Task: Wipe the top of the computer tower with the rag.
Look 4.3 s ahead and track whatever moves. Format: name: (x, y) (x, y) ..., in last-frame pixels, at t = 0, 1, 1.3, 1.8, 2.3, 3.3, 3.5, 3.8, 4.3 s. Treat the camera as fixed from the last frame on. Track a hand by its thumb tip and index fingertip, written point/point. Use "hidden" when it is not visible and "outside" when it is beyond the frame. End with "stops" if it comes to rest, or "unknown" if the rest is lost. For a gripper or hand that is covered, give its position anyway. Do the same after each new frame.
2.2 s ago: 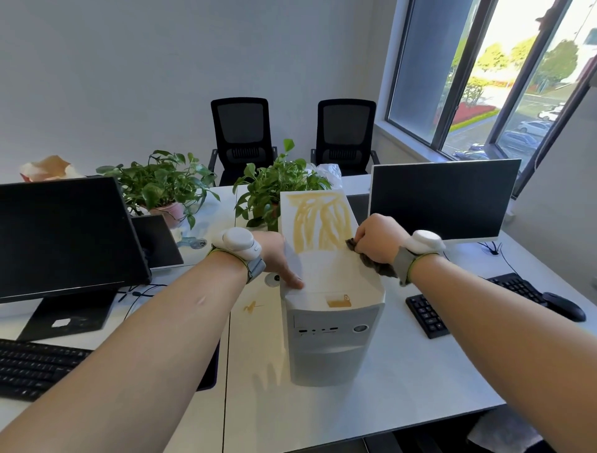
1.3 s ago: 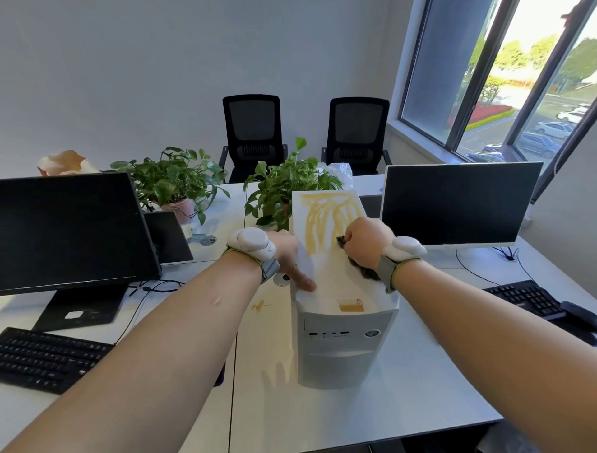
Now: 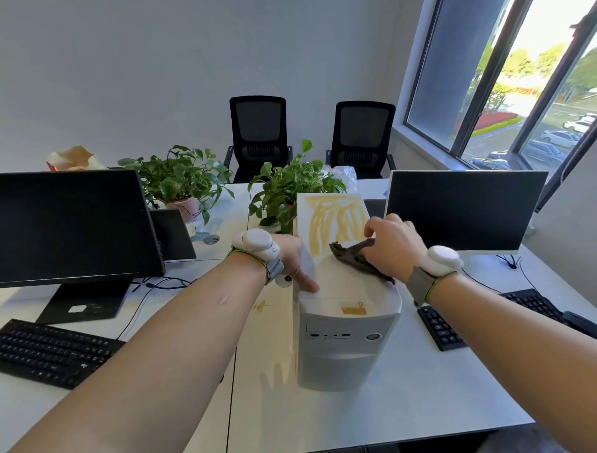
dark gray rag: (357, 257) (311, 263) (345, 268) (350, 272) (367, 270) (353, 257) (327, 263) (340, 260) (370, 273)
left hand: (318, 288)/(296, 249) (315, 288)/(302, 246) (317, 287)/(296, 240) (319, 290)/(297, 249) (317, 289)/(296, 244) (309, 283)/(289, 252) (305, 284)/(295, 248) (305, 284)/(292, 249) (312, 274)/(285, 254)
right hand: (365, 245)/(369, 235) (310, 266)/(301, 257) (346, 256)/(355, 266) (352, 247)/(355, 258) (365, 249)/(365, 257) (368, 261)/(362, 271) (332, 259)/(326, 264) (354, 266)/(348, 273) (382, 273)/(372, 283)

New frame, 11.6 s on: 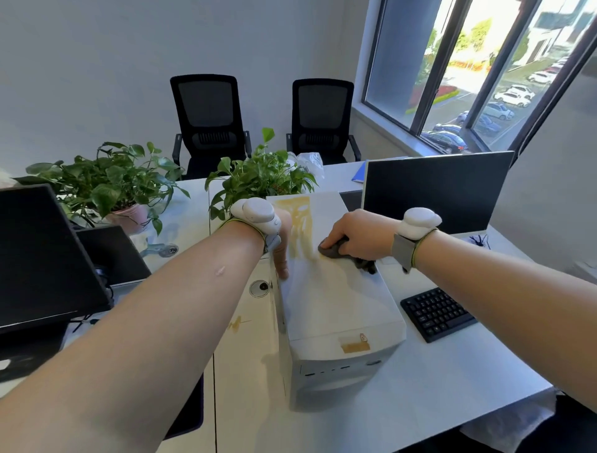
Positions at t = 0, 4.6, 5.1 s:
dark gray rag: (347, 253) (331, 251) (313, 250)
right hand: (335, 245)/(321, 248) (308, 228)/(324, 235) (328, 245)/(310, 250)

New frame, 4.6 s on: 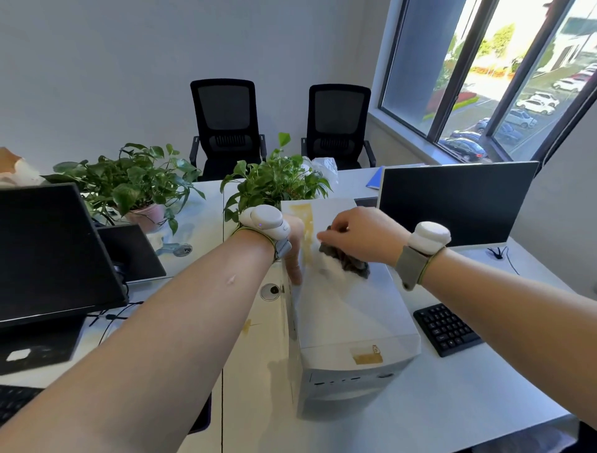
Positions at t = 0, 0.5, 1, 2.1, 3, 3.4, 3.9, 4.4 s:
dark gray rag: (345, 259) (326, 257) (310, 264) (363, 259) (360, 250) (295, 250) (354, 244) (353, 261)
right hand: (323, 235)/(338, 242) (342, 253)/(324, 257) (303, 269)/(298, 268) (354, 237)/(344, 242) (356, 227)/(360, 232) (296, 251)/(294, 247) (360, 239)/(353, 243) (353, 242)/(338, 245)

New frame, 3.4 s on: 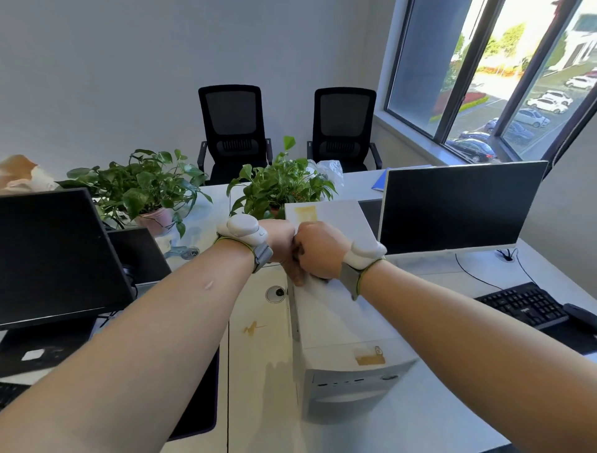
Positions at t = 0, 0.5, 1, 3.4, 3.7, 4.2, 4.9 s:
dark gray rag: (298, 251) (358, 246) (357, 263) (334, 246) (335, 255) (327, 221) (318, 250)
left hand: (302, 287)/(291, 265) (307, 280)/(282, 253) (305, 278)/(288, 245) unknown
right hand: (300, 252)/(297, 249) (364, 240)/(357, 244) (356, 243)/(342, 246) (322, 230)/(310, 236) (330, 240)/(316, 245) (328, 203)/(320, 214) (316, 245)/(306, 245)

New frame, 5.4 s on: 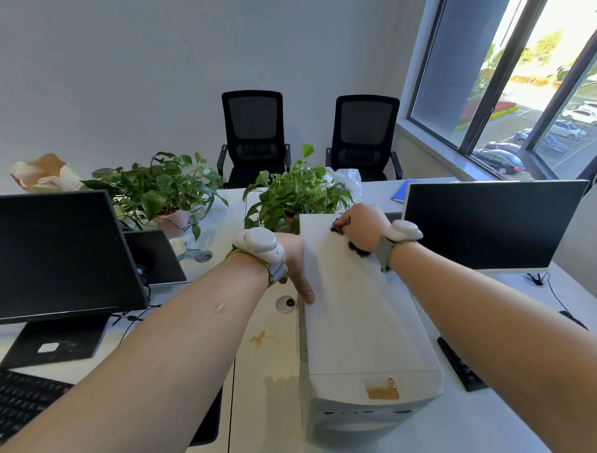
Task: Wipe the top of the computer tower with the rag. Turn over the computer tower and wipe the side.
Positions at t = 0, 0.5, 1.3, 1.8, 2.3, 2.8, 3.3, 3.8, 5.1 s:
dark gray rag: (352, 241) (320, 245) (330, 226) (328, 279) (365, 374) (413, 380) (400, 366) (394, 321) (409, 250)
white computer tower: (361, 326) (359, 326) (357, 322) (363, 334) (359, 368) (354, 370) (356, 374) (371, 362) (363, 330)
left hand: (314, 301)/(292, 271) (316, 291)/(290, 276) (312, 302)/(292, 257) (322, 305)/(305, 225) (343, 372)/(336, 291) (349, 399)/(336, 334) (349, 403)/(335, 340) (409, 361)/(353, 315) (329, 379)/(365, 279)
right hand: (348, 222)/(337, 230) (313, 231)/(301, 233) (335, 217)/(321, 225) (324, 270)/(311, 270) (353, 349)/(336, 367) (430, 389)/(403, 373) (413, 365)/(386, 351) (397, 302)/(375, 307) (418, 242)/(420, 247)

